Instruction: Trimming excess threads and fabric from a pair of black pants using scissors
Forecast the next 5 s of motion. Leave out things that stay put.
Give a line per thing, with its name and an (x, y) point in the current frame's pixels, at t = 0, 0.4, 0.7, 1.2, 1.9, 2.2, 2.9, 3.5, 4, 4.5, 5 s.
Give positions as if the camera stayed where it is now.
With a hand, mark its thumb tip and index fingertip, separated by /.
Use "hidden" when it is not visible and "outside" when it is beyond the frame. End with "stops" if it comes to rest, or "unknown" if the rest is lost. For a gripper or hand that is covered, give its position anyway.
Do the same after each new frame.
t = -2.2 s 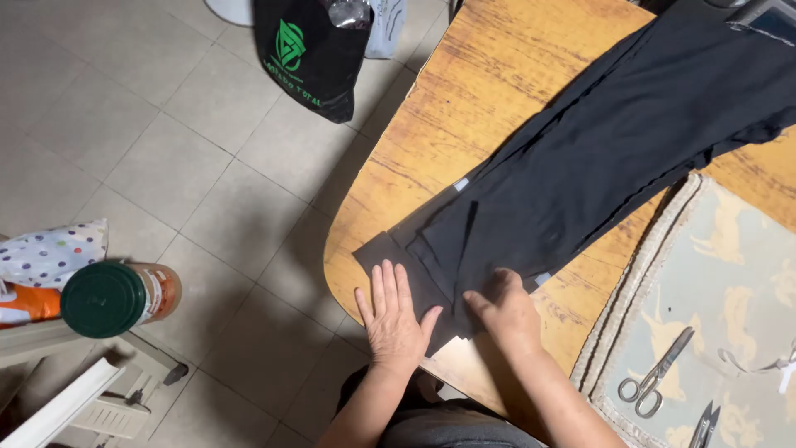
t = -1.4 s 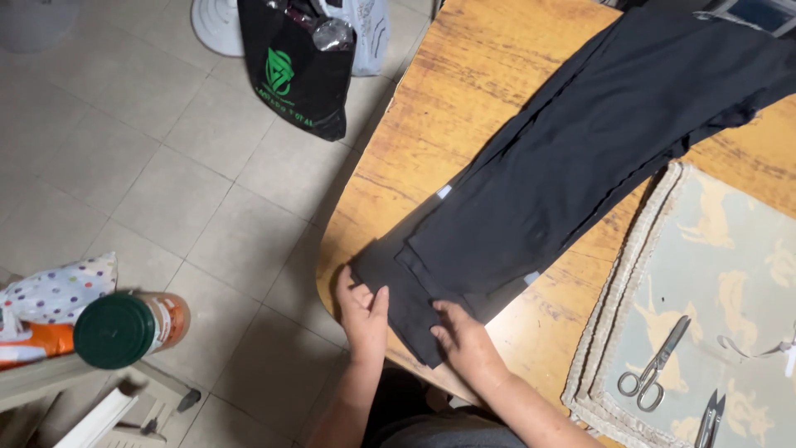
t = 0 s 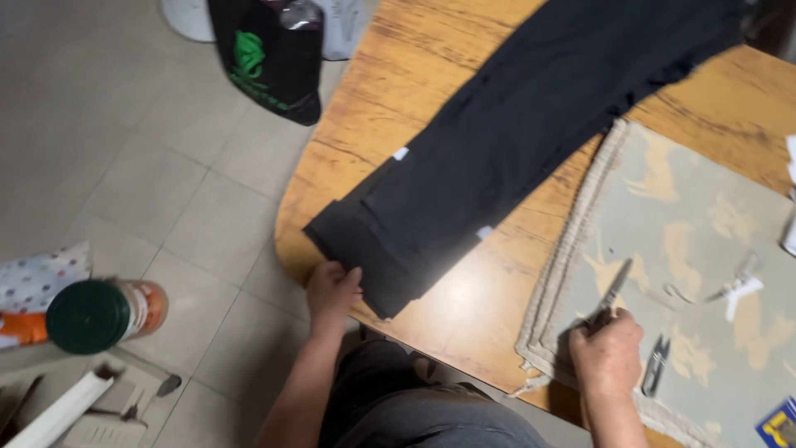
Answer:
large metal scissors: (606, 305) (603, 300) (557, 330) (455, 344) (436, 320) (420, 299) (383, 272) (344, 232) (455, 250) (631, 291) (644, 293)
black pants with gray reflective stripe: (361, 249) (361, 249) (361, 249) (358, 255) (360, 255) (356, 249) (345, 232) (378, 186) stops
strip of black fabric: hidden hidden hidden hidden hidden hidden hidden (347, 270) (355, 271) (366, 297) (534, 312)
left hand: (357, 269)/(347, 275) (363, 265)/(344, 286) (358, 269)/(351, 284) (363, 276)/(343, 291) (361, 276)/(355, 281) (363, 274)/(355, 283) (361, 274)/(348, 286) (356, 270)/(352, 278) (340, 247)/(305, 222) (365, 291)/(359, 288) (423, 226)/(409, 209)
right hand: (580, 328)/(614, 315) (591, 338)/(613, 311) (549, 358)/(559, 310) (447, 376)/(441, 355) (429, 346)/(432, 338) (416, 336)/(423, 321) (374, 306)/(386, 291) (333, 264)/(347, 249) (431, 282)/(448, 257) (575, 321)/(619, 290) (540, 312)/(555, 332)

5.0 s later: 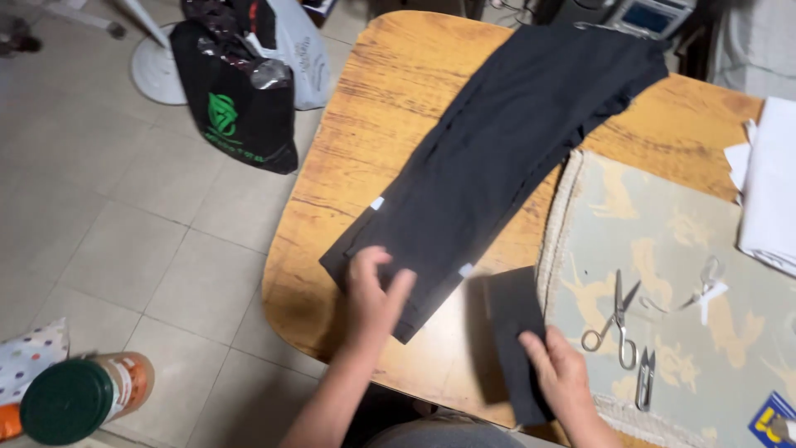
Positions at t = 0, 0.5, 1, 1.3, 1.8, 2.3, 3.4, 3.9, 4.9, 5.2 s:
black pants with white pocket lining: (498, 149) (498, 149) (499, 162) (514, 175) (493, 165) (416, 247) (444, 232) (442, 239) (449, 261) (441, 262)
strip of black fabric: (520, 342) (581, 314) (582, 328) stops
left hand: (404, 274)/(389, 259) (381, 269)/(344, 242) (393, 270)/(384, 271) (385, 326)/(377, 278) (360, 316)/(351, 265) (403, 340)/(418, 302) (371, 288)/(379, 273) (407, 327)/(405, 320) (393, 313)/(378, 333) (414, 351)/(421, 334)
right hand: (525, 341)/(542, 359) (585, 318)/(618, 300) (477, 248)/(478, 250) (585, 132)/(543, 122) (448, 215)/(433, 184) (417, 333)/(415, 309) (509, 297)/(521, 281) (408, 329)/(417, 322) (400, 390)/(412, 392) (447, 297)/(457, 296)

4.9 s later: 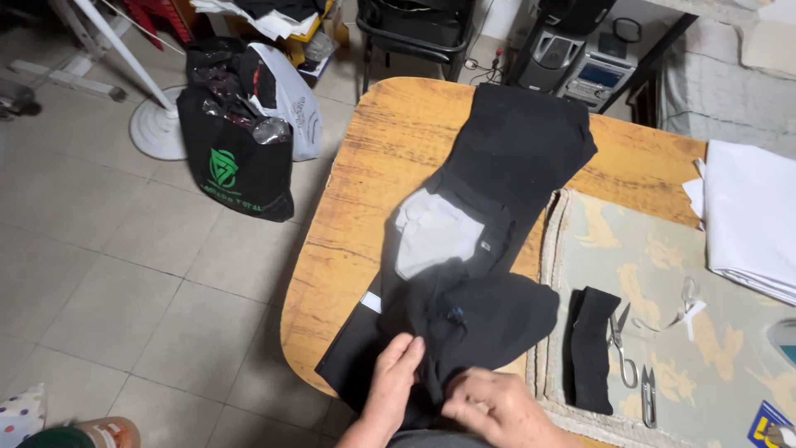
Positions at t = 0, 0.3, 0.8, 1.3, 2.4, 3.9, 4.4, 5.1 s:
black pants with white pocket lining: (463, 292) (454, 296) (462, 290) (462, 274) (459, 278) (462, 294) (471, 270) (458, 275)
left hand: (422, 341)/(410, 361) (444, 377)/(448, 361) (411, 334)/(414, 322) (423, 325)/(427, 308) (451, 350)/(452, 359) (392, 314)/(393, 302) (424, 248)/(416, 238) (393, 254)/(392, 250)
right hand: (444, 408)/(454, 411) (473, 322)/(480, 321) (494, 359)/(508, 344) (474, 336)/(480, 338) (488, 340)/(479, 334) (530, 329)/(513, 311) (500, 224)/(497, 226) (499, 250)/(498, 246)

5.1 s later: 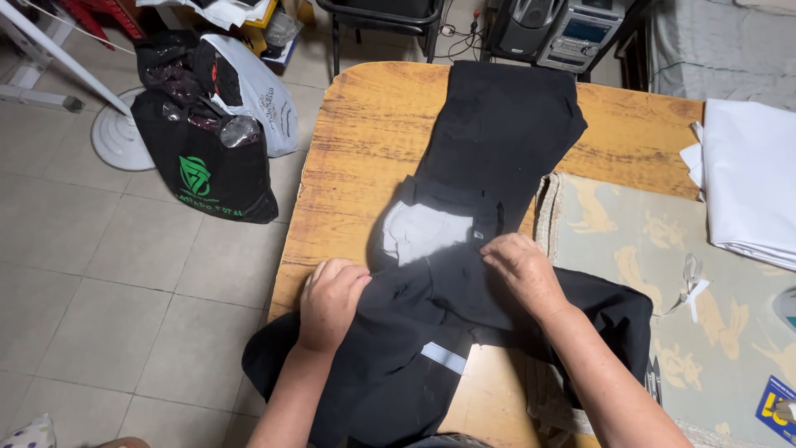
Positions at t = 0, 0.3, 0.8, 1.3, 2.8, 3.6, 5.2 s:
black pants with gray reflective stripe: (500, 137) (500, 137) (500, 137) (500, 137) (500, 137) (500, 137) (448, 223)
left hand: (369, 279)/(367, 274) (370, 278)/(368, 276) (366, 274)/(365, 272) (402, 276)/(402, 271) (372, 305)/(364, 294) (310, 334)/(296, 324) unknown
right hand: (484, 259)/(483, 254) (464, 260)/(461, 253) (458, 268)/(465, 262) (476, 265)/(474, 262) (496, 282)/(494, 263) (544, 283)/(547, 268) (443, 264)/(455, 276)

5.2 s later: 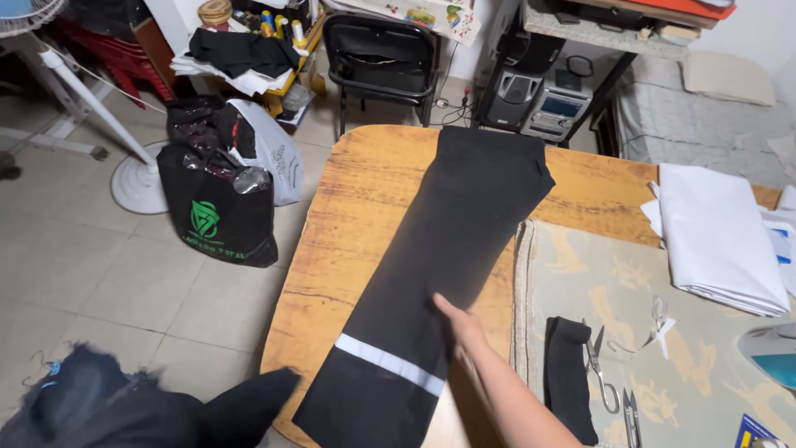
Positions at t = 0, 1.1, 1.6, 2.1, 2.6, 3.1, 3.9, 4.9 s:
black pants with white pocket lining: hidden (378, 368) (361, 353) (403, 373) (424, 376) (438, 354) (390, 355) (403, 370)
black pants with gray reflective stripe: (435, 261) (589, 225) stops
right hand: (430, 295)/(442, 310) (430, 397)/(445, 407) (547, 233)/(568, 222) (417, 364)/(434, 314) (481, 346)/(481, 348) (483, 312)/(487, 328) (508, 390)/(495, 371) (492, 413)/(486, 382)

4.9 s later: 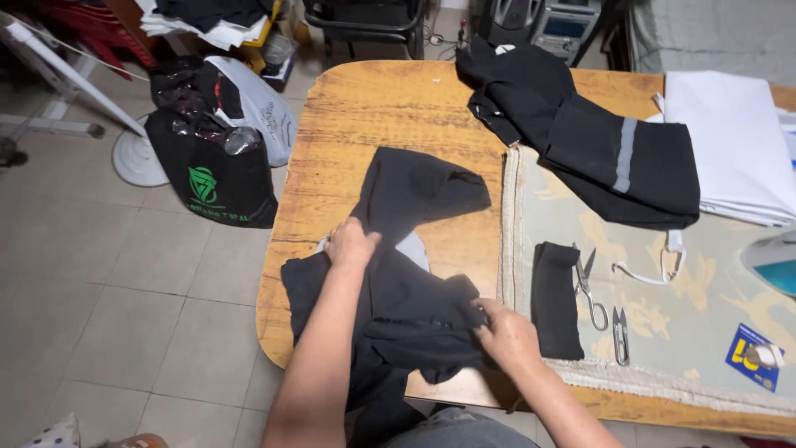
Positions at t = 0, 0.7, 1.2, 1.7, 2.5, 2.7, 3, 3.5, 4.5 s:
black pants with white pocket lining: (392, 299) (336, 335) (392, 339) (379, 325) (377, 341) (380, 340) (362, 346) outside outside
right hand: (479, 330)/(474, 303) (527, 348)/(488, 318) (507, 378)/(484, 364) (519, 392)/(495, 387) (506, 358)/(512, 383) (514, 357)/(513, 373) (478, 354)/(477, 375) (209, 401)/(235, 419) outside

